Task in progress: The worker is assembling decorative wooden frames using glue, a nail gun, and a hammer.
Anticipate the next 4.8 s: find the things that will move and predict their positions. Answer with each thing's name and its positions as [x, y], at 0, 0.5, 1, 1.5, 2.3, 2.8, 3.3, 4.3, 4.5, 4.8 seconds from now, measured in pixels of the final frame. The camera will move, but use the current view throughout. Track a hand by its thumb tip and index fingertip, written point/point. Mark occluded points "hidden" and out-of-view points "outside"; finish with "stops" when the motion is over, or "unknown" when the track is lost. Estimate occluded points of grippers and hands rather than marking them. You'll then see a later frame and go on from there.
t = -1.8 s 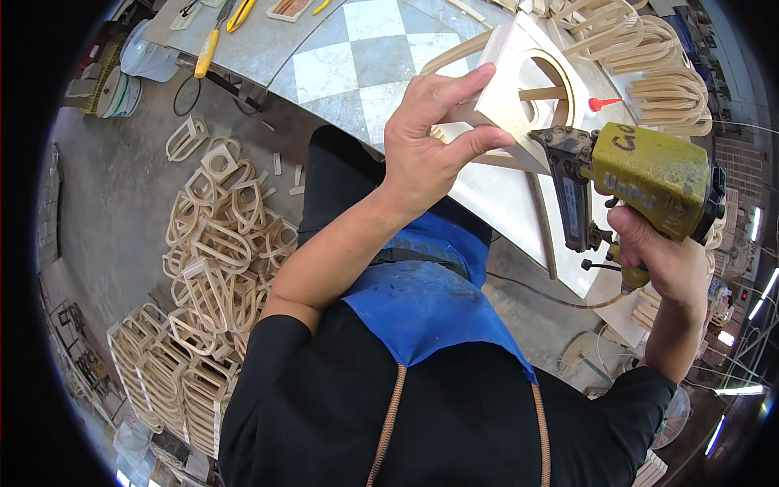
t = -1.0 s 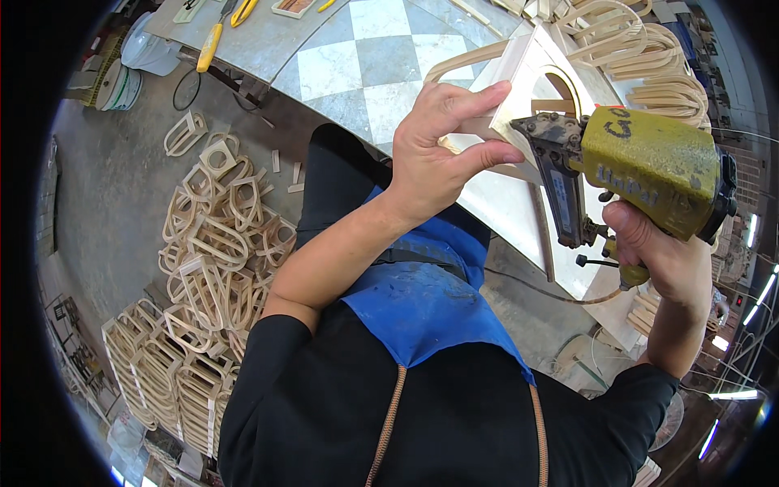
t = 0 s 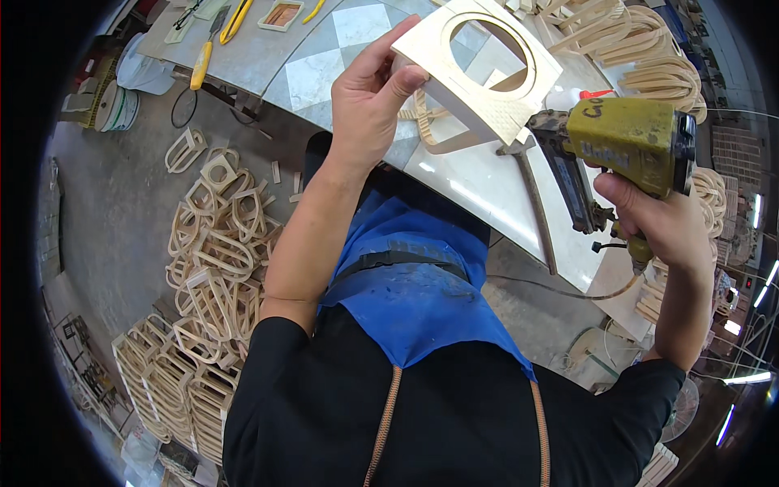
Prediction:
wooden arched frame with base plate: [472, 73] [478, 72] [479, 81] [487, 85] [481, 83] [492, 70] [496, 81] [464, 55] [433, 43] [433, 41]
yellow-green nail gun: [615, 149] [618, 129] [611, 130] [610, 137] [635, 148] [612, 135] [609, 148] [632, 215] [615, 223] [603, 227]
left hand: [428, 78]/[414, 25] [422, 60]/[392, 16] [487, 136]/[456, 64] [490, 146]/[471, 72] [459, 113]/[442, 38] [497, 146]/[455, 71] [501, 153]/[484, 78] [445, 107]/[397, 40] [402, 76]/[359, 24] [400, 76]/[361, 25]
right hand: [599, 186]/[603, 162] [597, 162]/[596, 148] [592, 167]/[587, 144] [584, 178]/[590, 142] [610, 183]/[607, 159] [592, 174]/[591, 159] [584, 195]/[585, 158] [603, 242]/[614, 208] [600, 238]/[610, 225] [596, 239]/[606, 231]

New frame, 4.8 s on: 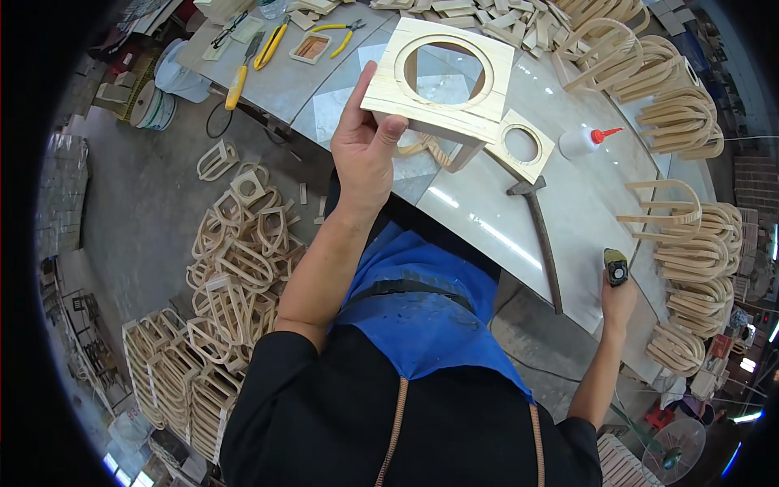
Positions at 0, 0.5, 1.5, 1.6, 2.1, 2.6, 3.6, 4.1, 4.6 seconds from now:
wooden arched frame with base plate: [438, 88] [445, 92] [186, 267] [182, 275] hidden hidden hidden hidden hidden
yellow-green nail gun: [615, 267] [602, 238] [606, 259] stops
wooden arched frame: [599, 56] [599, 56] [599, 56] [599, 56] [599, 56] [599, 56] [614, 57] [482, 39] [466, 152]
left hand: [406, 121]/[376, 70] [419, 137]/[402, 105] [207, 238]/[217, 234] [207, 252]/[217, 248] [197, 269]/[205, 268] [233, 253]/[240, 254] [306, 230]/[329, 240] [399, 235]/[417, 218] [397, 163]/[405, 133]
right hand: [606, 278]/[618, 271] [594, 262]/[613, 241] [458, 260]/[453, 247] [433, 270]/[428, 258] [433, 271]/[433, 261] [547, 204]/[549, 196] [587, 60]/[611, 72] [471, 94]/[465, 90] [479, 179]/[484, 153]

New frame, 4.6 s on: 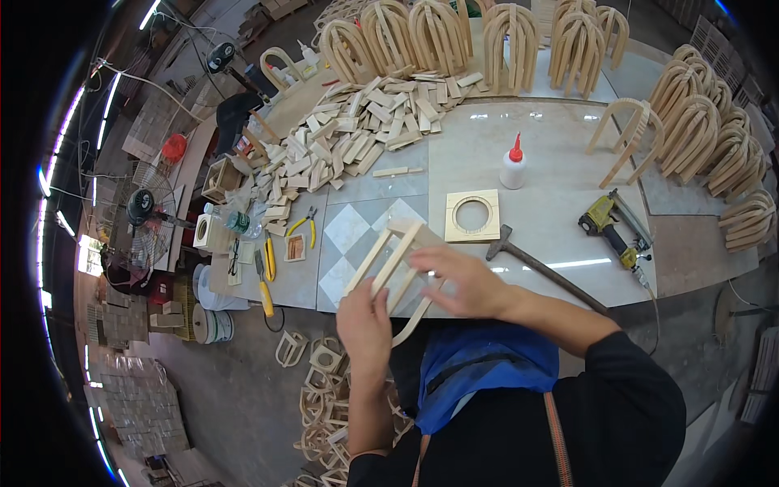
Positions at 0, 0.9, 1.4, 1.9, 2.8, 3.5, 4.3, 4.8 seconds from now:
wooden arched frame: [396, 280] [365, 273] [381, 301] [383, 302] [380, 306] [386, 305] [380, 303] [373, 305]
white glue bottle with red nozzle: [512, 168] [508, 153] [403, 280] [412, 293] [400, 276] [421, 206] [465, 196] [494, 201]
left hand: [385, 301]/[375, 279] [387, 310]/[359, 291] [416, 343]/[345, 288] [419, 345]/[354, 289] [420, 350]/[352, 293] [421, 355]/[359, 295] [414, 355]/[352, 294] [408, 350]/[338, 297]
right hand: [429, 282]/[419, 264] [520, 139]/[501, 148] [406, 326]/[395, 212] [420, 340]/[398, 228] [395, 314]/[392, 212] [413, 233]/[420, 159] [457, 222]/[469, 153] [487, 223]/[500, 153]

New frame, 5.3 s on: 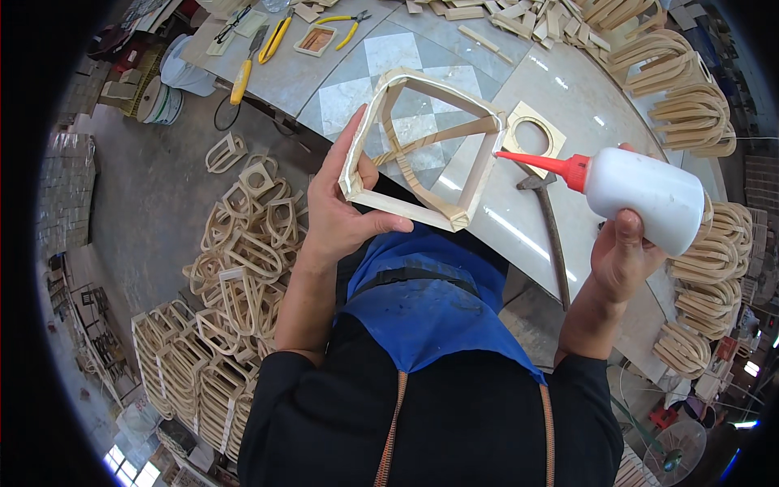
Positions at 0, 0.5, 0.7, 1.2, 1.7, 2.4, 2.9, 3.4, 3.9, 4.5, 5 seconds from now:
wooden arched frame: [421, 150] [424, 144] [424, 142] [435, 145] [458, 149] [426, 166] [414, 191] [417, 187] [418, 178] [417, 182] [460, 101]
white glue bottle with red nozzle: [638, 196] [623, 236] [618, 245] [604, 241] [598, 233] [616, 165] [617, 176] stops
hammer: [554, 234] [554, 234] [554, 234] [554, 234] [554, 234] [554, 234] [554, 234] [554, 234] [535, 195] [550, 191] [570, 226]
square wooden plate with round hole: [531, 139] [531, 139] [531, 139] [531, 139] [531, 139] [531, 139] [531, 139] [531, 139] [531, 139] [531, 139] [502, 110]
left hand: [415, 230]/[362, 112] [417, 222]/[365, 106] [418, 222]/[367, 104] [428, 225]/[381, 108] [449, 233]/[412, 111] [443, 202]/[420, 133] [427, 146]/[418, 144] [419, 136]/[395, 154] [430, 137]/[408, 166] [425, 137]/[410, 164] [427, 173]/[415, 126]
right hand: [622, 213]/[670, 161] [594, 265]/[643, 182] [585, 277]/[637, 187] [566, 284]/[622, 182] [560, 276]/[621, 166] [630, 165]/[602, 152] [617, 175]/[601, 160] [575, 217]/[579, 213] [558, 228]/[561, 219] [559, 226]/[566, 213] [512, 141]/[511, 123]

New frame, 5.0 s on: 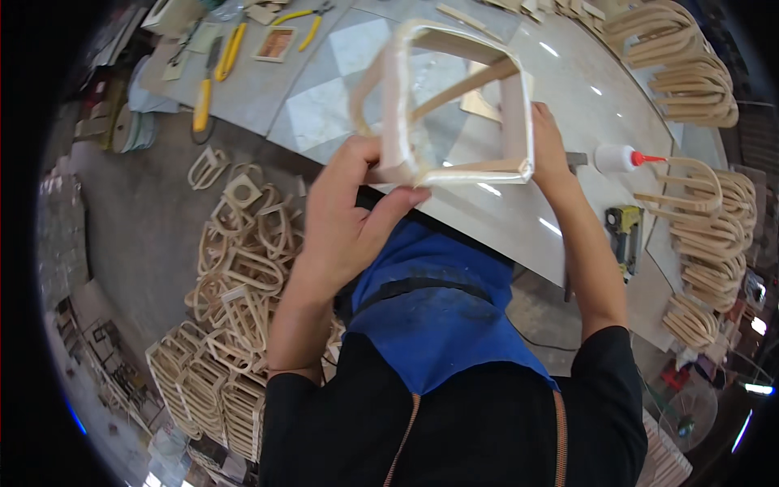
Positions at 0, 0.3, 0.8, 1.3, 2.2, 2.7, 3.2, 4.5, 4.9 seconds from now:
wooden arched frame: [448, 107] [423, 124] [444, 142] [428, 139] [436, 141] [407, 193] [409, 176] [425, 208] [416, 204]
square wooden plate with round hole: [493, 95] [548, 100] [459, 148] [428, 130] [427, 126] [394, 184] [399, 166] [393, 176] [381, 177]
left hand: [419, 199]/[398, 146] [418, 212]/[345, 127] [428, 233]/[365, 152] [409, 232]/[324, 148] [399, 215]/[321, 135] [343, 251]/[304, 128] [327, 209]/[301, 96] [368, 268]/[300, 113] [355, 249]/[301, 119]
right hand: [508, 131]/[505, 111] [545, 141]/[539, 123] [484, 256]/[471, 219] [511, 237]/[559, 167] [485, 211]/[524, 156] [488, 229]/[493, 138] [481, 225]/[495, 149] [491, 207]/[490, 137] [478, 206]/[479, 136]

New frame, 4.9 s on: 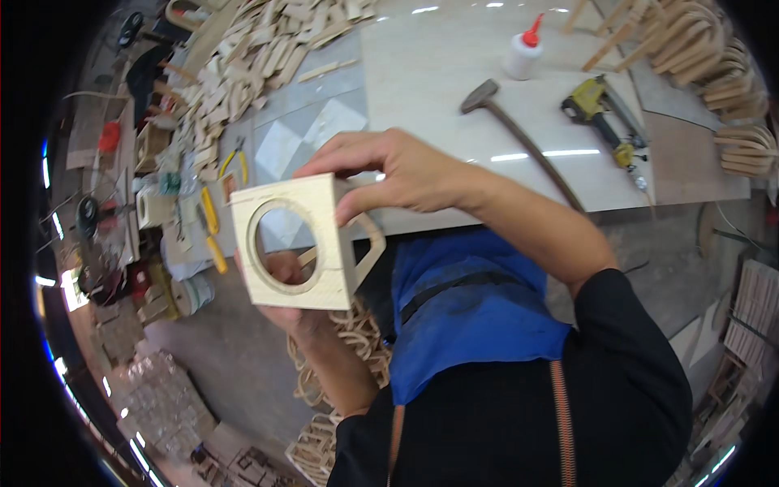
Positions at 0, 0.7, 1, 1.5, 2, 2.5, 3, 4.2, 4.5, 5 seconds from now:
yellow-green nail gun: [602, 116] [597, 113] [616, 73] [441, 255] [407, 264] [456, 227] [467, 217] [420, 137] [427, 136] [495, 194]
wooden arched frame: [319, 246] [327, 217] [325, 226] [335, 234] [336, 232] [334, 231] [330, 229] hidden hidden [319, 236]
square wooden plate with round hole: [292, 243] [328, 214] [333, 213] [357, 214] [359, 212] [357, 210] [351, 216] hidden hidden [319, 228]
left hand: [293, 297]/[245, 238] [365, 280]/[278, 216] [384, 273]/[294, 206] [410, 270]/[316, 208] [409, 267]/[319, 207] [410, 268]/[320, 206] [399, 280]/[308, 209] unknown
right hand: [345, 222]/[311, 179] [608, 132]/[613, 104] [637, 107]/[625, 88] [539, 296]/[485, 186] [510, 300]/[444, 187] [552, 268]/[487, 191] [564, 252]/[499, 183] [527, 178]/[507, 119] [533, 178]/[510, 118] [573, 232]/[500, 212]

